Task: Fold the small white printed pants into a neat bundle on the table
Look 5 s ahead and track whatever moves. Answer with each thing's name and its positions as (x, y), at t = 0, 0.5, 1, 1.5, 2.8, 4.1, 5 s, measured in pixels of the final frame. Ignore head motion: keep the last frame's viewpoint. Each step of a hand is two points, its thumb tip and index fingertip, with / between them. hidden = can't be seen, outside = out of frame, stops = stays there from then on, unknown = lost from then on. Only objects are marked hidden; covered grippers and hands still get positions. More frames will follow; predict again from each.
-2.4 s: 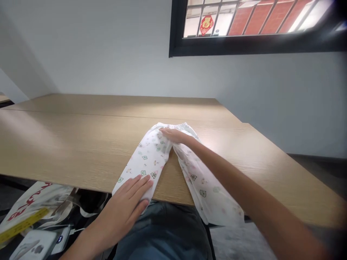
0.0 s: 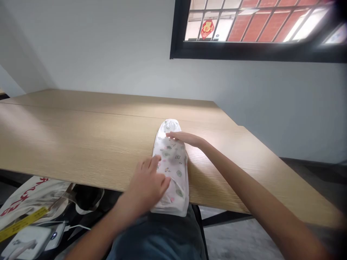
small white printed pants: (171, 165) (169, 166) (169, 164) (163, 190) (165, 169) (170, 171) (171, 172)
left hand: (169, 172)/(166, 177) (179, 221)/(176, 185) (152, 199)/(167, 192) (141, 213)/(147, 201) (181, 142)/(179, 136) (154, 157)/(152, 157) (170, 151)/(171, 144)
right hand: (169, 132)/(167, 135) (164, 131)/(166, 124) (178, 217)/(166, 184) (190, 226)/(173, 198) (153, 210)/(154, 186) (184, 166)/(186, 172) (173, 202)/(169, 208)

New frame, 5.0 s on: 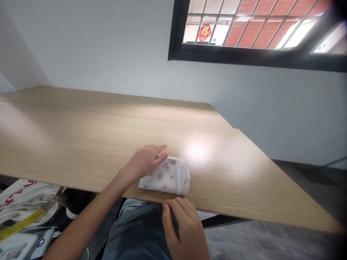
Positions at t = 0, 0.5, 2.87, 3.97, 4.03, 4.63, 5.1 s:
small white printed pants: (167, 176) (158, 174) (181, 172) (168, 159) stops
left hand: (166, 154)/(168, 147) (151, 173)/(149, 176) (143, 134)/(162, 130) unknown
right hand: (168, 208)/(164, 214) (171, 170)/(173, 174) (225, 152)/(208, 148) (146, 143)/(141, 144) (142, 147)/(136, 148) (169, 133)/(165, 129) (177, 139)/(174, 132)

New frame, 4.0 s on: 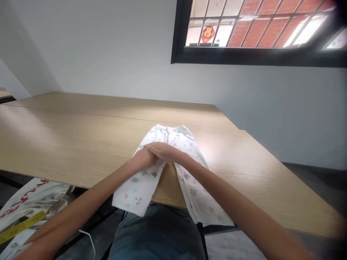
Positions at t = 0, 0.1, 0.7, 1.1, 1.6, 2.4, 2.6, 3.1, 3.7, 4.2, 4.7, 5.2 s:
small white printed pants: (171, 160) (171, 160) (172, 158) (172, 159) (172, 160) (145, 166) (151, 168) (170, 173) (171, 171) (169, 170) (169, 196) (169, 172)
right hand: (150, 145)/(145, 146) (145, 149)/(140, 149) (172, 135)/(168, 131) (180, 140)/(177, 134) (191, 138)/(187, 130) (152, 133)/(151, 126) (160, 144)/(157, 143) (168, 134)/(165, 133) (158, 142)/(160, 137) (188, 210)/(174, 195) unknown

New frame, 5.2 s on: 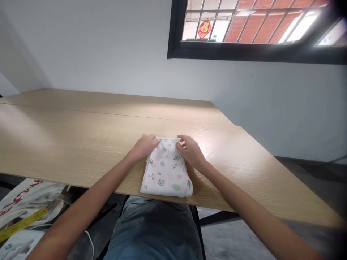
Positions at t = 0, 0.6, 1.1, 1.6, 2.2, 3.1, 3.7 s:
small white printed pants: (166, 168) (167, 170) (167, 170) (164, 168) (170, 180) (171, 174) (169, 172)
left hand: (161, 139)/(156, 139) (183, 146)/(183, 142) (181, 144)/(176, 134) (173, 159)/(174, 153) (151, 181)/(153, 185) (160, 172)/(157, 158) (162, 160)/(160, 167)
right hand: (178, 144)/(175, 139) (153, 203)/(150, 181) (154, 208)/(150, 184) (172, 188)/(166, 175) (189, 196)/(183, 190) (188, 173)/(186, 162) (177, 178)/(178, 181)

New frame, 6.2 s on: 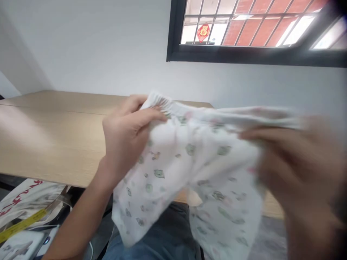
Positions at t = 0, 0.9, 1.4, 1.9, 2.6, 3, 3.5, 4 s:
small white printed pants: (190, 170) (167, 155) (162, 154) (169, 157) (166, 155) (162, 156) (142, 163) (169, 171)
left hand: (151, 113)/(167, 118) (155, 136)/(153, 131) (148, 206)/(149, 183) (197, 154)/(190, 148) (224, 205)/(219, 209) (192, 188)/(191, 185) (120, 186)/(129, 184) (175, 152)/(175, 152)

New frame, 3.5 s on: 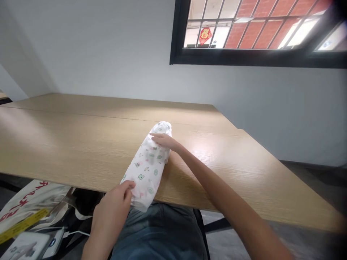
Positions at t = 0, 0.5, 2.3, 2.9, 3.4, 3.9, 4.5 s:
small white printed pants: (149, 166) (175, 173) (172, 191) (172, 170) stops
left hand: (127, 189)/(136, 187) (181, 155)/(181, 155) (169, 208)/(180, 207) (171, 138)/(168, 140) (183, 164)/(190, 159) (192, 149)/(190, 142) (168, 162)/(171, 161)
right hand: (154, 140)/(151, 135) (178, 138)/(173, 138) (189, 215)/(180, 210) (177, 143)/(173, 143) (155, 196)/(153, 173) (152, 223)/(154, 181) (177, 169)/(175, 167)

